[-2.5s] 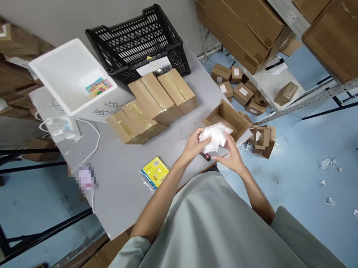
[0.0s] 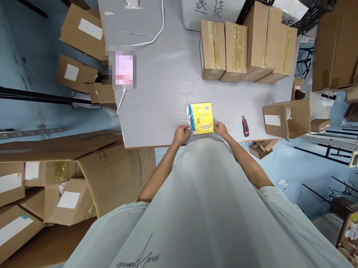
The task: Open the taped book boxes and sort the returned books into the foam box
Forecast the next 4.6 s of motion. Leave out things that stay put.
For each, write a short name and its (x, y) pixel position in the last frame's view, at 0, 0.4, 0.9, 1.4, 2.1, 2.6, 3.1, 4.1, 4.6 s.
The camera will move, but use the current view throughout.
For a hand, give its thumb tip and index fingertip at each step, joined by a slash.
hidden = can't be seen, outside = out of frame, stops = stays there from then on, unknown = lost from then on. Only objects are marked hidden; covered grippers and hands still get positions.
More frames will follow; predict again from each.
yellow book with blue spine: (201, 118) (201, 118) (219, 119) (216, 118) (215, 119) (215, 117) (215, 118) (215, 118) (209, 119)
clear plastic wrapper: (199, 119) (199, 118) (219, 120) (216, 120) (215, 120) (215, 119) (214, 120) (211, 121) (203, 122)
right hand: (216, 127)/(213, 127) (214, 128)/(212, 127) (217, 127)/(215, 128) (221, 128)/(218, 128) (218, 129)/(216, 128) (214, 127)/(216, 126) (213, 127)/(214, 125) (208, 120)/(210, 122) (221, 118)/(220, 118)

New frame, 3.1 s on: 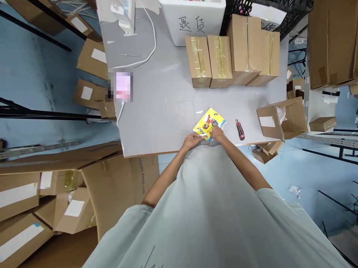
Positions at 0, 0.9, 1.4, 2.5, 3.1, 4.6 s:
yellow book with blue spine: (210, 124) (210, 123) (204, 125) (203, 128) (208, 128) (173, 121)
clear plastic wrapper: (209, 125) (203, 127) (195, 128) (196, 129) (204, 129) hidden
left hand: (203, 137)/(200, 138) (189, 137)/(190, 138) (181, 131)/(175, 129) unknown
right hand: (208, 132)/(210, 130) (202, 126)/(205, 128) (215, 123)/(214, 123) (220, 131)/(218, 131) (223, 132)/(221, 132) unknown

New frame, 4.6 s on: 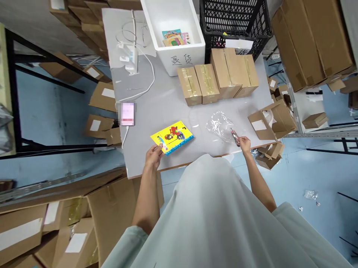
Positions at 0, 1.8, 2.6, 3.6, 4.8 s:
yellow book with blue spine: (172, 137) (198, 135) (198, 135) (197, 122) (199, 141)
clear plastic wrapper: hidden (283, 114) (272, 118) stops

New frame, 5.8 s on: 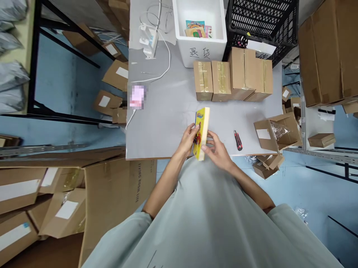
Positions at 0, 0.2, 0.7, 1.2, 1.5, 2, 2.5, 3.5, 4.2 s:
yellow book with blue spine: (201, 133) (208, 130) (223, 130) (214, 137) (206, 136) (208, 136) (209, 136) (209, 134) (204, 131)
right hand: (199, 146)/(203, 131) (215, 134)/(216, 130) (216, 129)/(202, 140) (218, 133)/(206, 138) (218, 143)/(215, 140) (217, 146)/(216, 139) (218, 147)/(218, 141) (219, 141)/(219, 137) (216, 141)/(218, 130)

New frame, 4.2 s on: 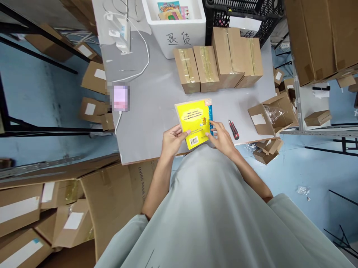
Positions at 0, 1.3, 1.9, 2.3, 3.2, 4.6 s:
yellow book with blue spine: (195, 124) (205, 131) (202, 122) (192, 77) (179, 10) (179, 10)
left hand: (194, 133)/(191, 125) (200, 138)/(199, 135) (190, 126)/(193, 115) (171, 68)/(171, 68) unknown
right hand: (208, 132)/(209, 121) (214, 141)/(212, 133) (208, 124)/(208, 121) (198, 72)/(201, 76) (185, 11)/(185, 5) (285, 134)/(283, 133)

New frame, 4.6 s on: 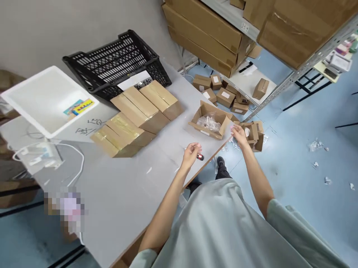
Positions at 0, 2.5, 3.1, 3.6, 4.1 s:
left hand: (200, 144)/(198, 144) (263, 129)/(259, 130) (219, 160)/(219, 160) (157, 252)/(163, 242) (111, 257)/(124, 248)
right hand: (231, 127)/(233, 126) (277, 119)/(276, 120) (227, 148)/(223, 148) (155, 218)/(162, 207) (109, 183)/(119, 174)

